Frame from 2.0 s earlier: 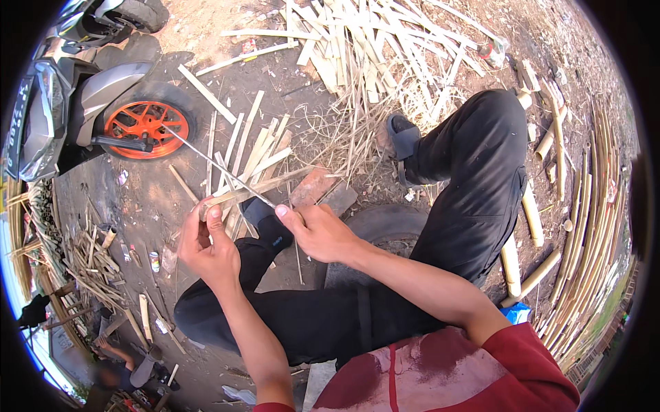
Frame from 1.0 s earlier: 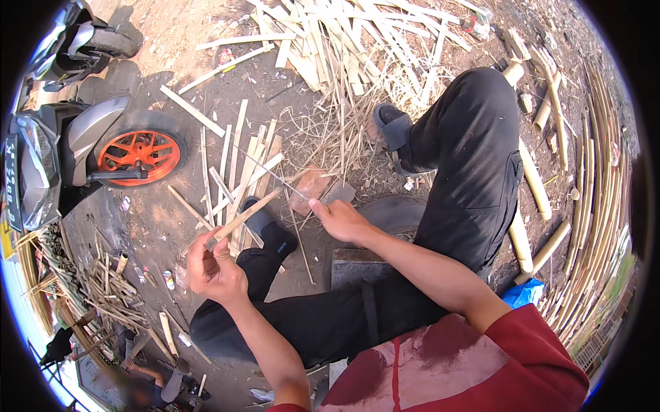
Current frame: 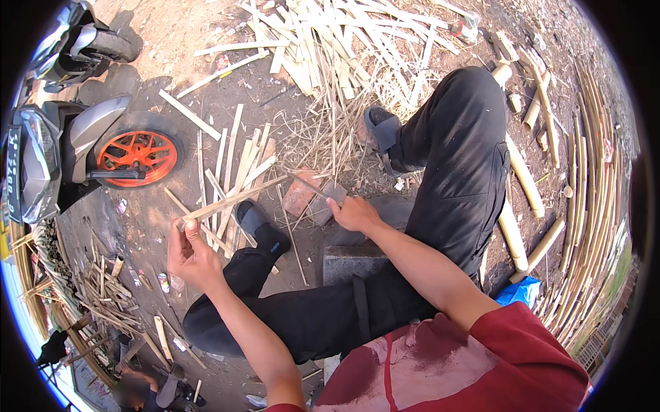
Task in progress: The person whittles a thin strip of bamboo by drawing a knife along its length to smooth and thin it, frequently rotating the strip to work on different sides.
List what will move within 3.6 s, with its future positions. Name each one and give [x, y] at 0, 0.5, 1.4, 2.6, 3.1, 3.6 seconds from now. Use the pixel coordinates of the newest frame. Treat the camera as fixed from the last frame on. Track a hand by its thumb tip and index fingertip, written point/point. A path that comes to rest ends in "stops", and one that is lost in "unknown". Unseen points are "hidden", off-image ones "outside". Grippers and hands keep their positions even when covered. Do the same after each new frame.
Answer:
machete knife with wooden handle: [318, 192] [305, 200] [320, 202] [323, 203] [306, 206] [254, 187]
thin flat bamboo strip: [237, 198] [232, 207] [230, 205] [237, 196] [225, 207] [232, 213]
left hand: [189, 220]/[179, 214] [196, 231]/[185, 226] [192, 216]/[182, 209] [201, 196]/[191, 192] [205, 204]/[195, 199] [217, 210]/[209, 201]
right hand: [328, 199]/[343, 210] [318, 203]/[337, 221] [333, 199]/[357, 218] [341, 209]/[360, 228] [322, 203]/[342, 220] [298, 196]/[314, 220]

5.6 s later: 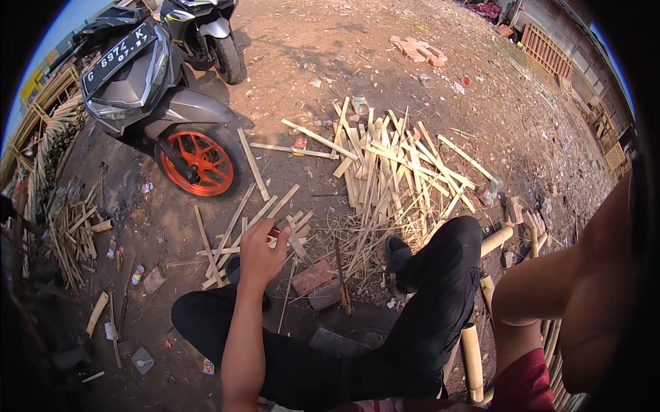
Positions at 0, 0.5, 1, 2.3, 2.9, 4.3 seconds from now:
machete knife with wooden handle: [341, 278] [341, 278] [341, 278] [305, 253] [297, 261] [310, 276]
thin flat bamboo strip: [295, 244] [292, 249] [286, 252] [277, 249] [284, 253] [272, 249]
left hand: [286, 231]/[276, 226] [286, 230]/[275, 224] [276, 235]/[271, 225] [253, 238]/[247, 241] [254, 251]/[251, 247] [244, 240]/[239, 242]

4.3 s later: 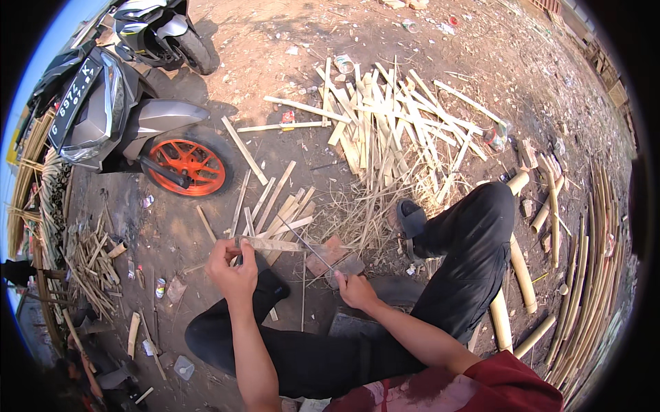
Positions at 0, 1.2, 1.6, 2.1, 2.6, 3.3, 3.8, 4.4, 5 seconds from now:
machete knife with wooden handle: [321, 260] [362, 265] [352, 273] [359, 271] [356, 273] [318, 271] [345, 264] [339, 268] [295, 246]
thin flat bamboo strip: [272, 245] [294, 244] [280, 250] [287, 251] [285, 258] [282, 251] [286, 245] stops
left hand: [242, 242]/[237, 246] [260, 234]/[255, 233] [242, 240]/[236, 242] [238, 247]/[234, 252] [240, 250]/[233, 254] [237, 249]/[232, 255] [249, 243]/[242, 247] [243, 242]/[236, 248] [260, 252]/[250, 242]
right hand: [337, 274]/[345, 286] [367, 268]/[377, 279] [359, 276]/[367, 290] [368, 284]/[376, 297] [361, 282]/[373, 289] [332, 283]/[342, 297] [346, 273]/[352, 287] [344, 279]/[350, 291] [316, 271]/[322, 287]

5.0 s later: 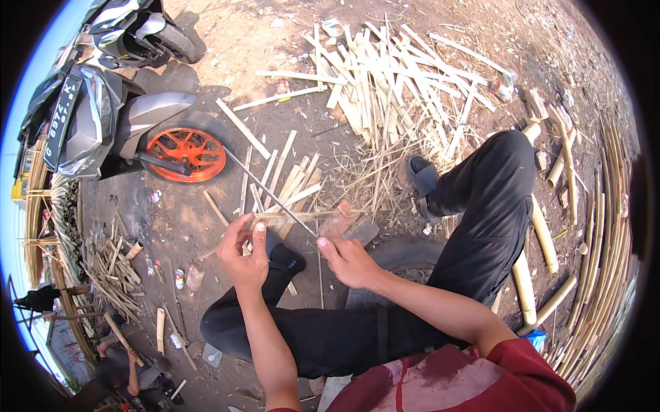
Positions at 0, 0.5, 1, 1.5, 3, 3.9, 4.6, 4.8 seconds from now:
machete knife with wooden handle: [290, 213] [342, 191] [391, 142] [292, 179] [324, 230] [341, 238] [377, 240] [365, 242]
thin flat bamboo strip: [291, 216] [269, 208] [360, 184] [285, 206] [308, 230] [306, 230] stops
left hand: [261, 226]/[250, 217] [191, 233]/[181, 226] [340, 279]/[338, 254] [250, 191]/[255, 177] [255, 220]/[265, 240] [252, 227]/[259, 245] [246, 229]/[253, 246] [249, 234]/[255, 250]
right hand: [324, 239]/[333, 256] [343, 227]/[350, 237] [361, 173]/[367, 176] [327, 247]/[331, 231] [346, 242]/[354, 257] [357, 245]/[371, 263] [383, 244]/[393, 261] [382, 248]/[392, 264]

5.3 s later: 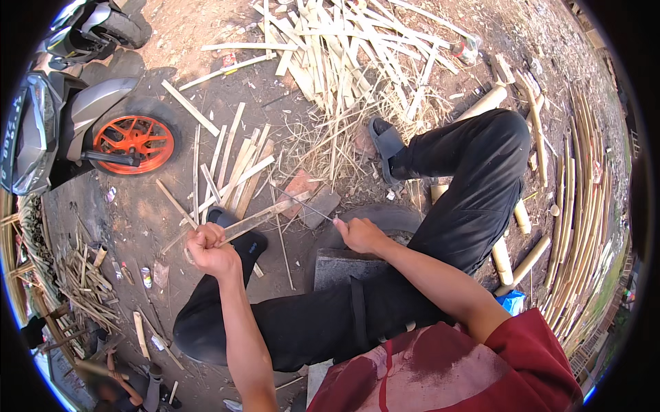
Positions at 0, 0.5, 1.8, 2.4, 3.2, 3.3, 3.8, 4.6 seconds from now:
machete knife with wooden handle: [316, 211] [312, 188] [301, 206] [307, 211] [305, 203] [276, 206] [275, 215] [256, 213]
thin flat bamboo strip: [254, 220] [234, 220] [217, 214] [224, 216] [223, 220] [228, 220] [228, 221] [229, 201]
left hand: [195, 234]/[202, 250] [172, 239]/[185, 258] [168, 255]/[181, 270] [172, 237]/[184, 253] [179, 242]/[198, 250] [184, 247]/[203, 253] [170, 256]/[189, 261] [202, 229]/[195, 232]
right hand: [338, 220]/[352, 235] [320, 194]/[333, 211] [317, 210]/[340, 223] [329, 208]/[349, 219] [318, 209]/[340, 222] [296, 218]/[319, 234] [302, 221]/[322, 239] [287, 224]/[312, 245]

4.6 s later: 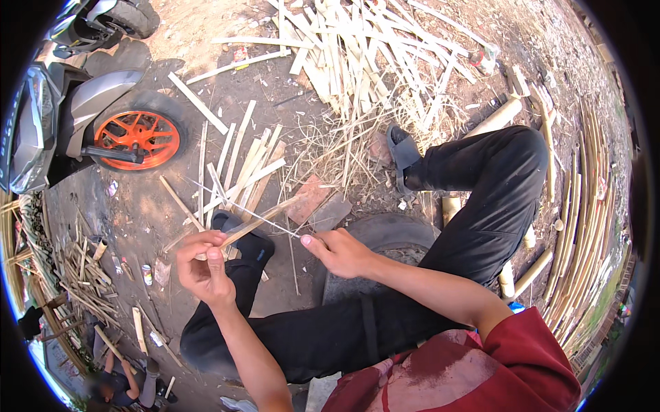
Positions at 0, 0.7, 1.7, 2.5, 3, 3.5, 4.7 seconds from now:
machete knife with wooden handle: [270, 222] [287, 222] [322, 215] [346, 216] [324, 208] [380, 90] [445, 59]
thin flat bamboo strip: [253, 226] [243, 225] [233, 223] [243, 215] [239, 200] [229, 180] [229, 180]
left hand: [217, 246]/[207, 247] [166, 230]/[182, 248] [167, 221]/[182, 235] [162, 223]/[176, 232] [178, 220]/[180, 213] [146, 268]/[144, 274] outside
right hand: [304, 237]/[327, 257] [315, 230]/[336, 249] [335, 230]/[353, 243] [357, 223]/[369, 239] [335, 215]/[349, 240] [411, 109]/[401, 153] [463, 88]/[445, 118]

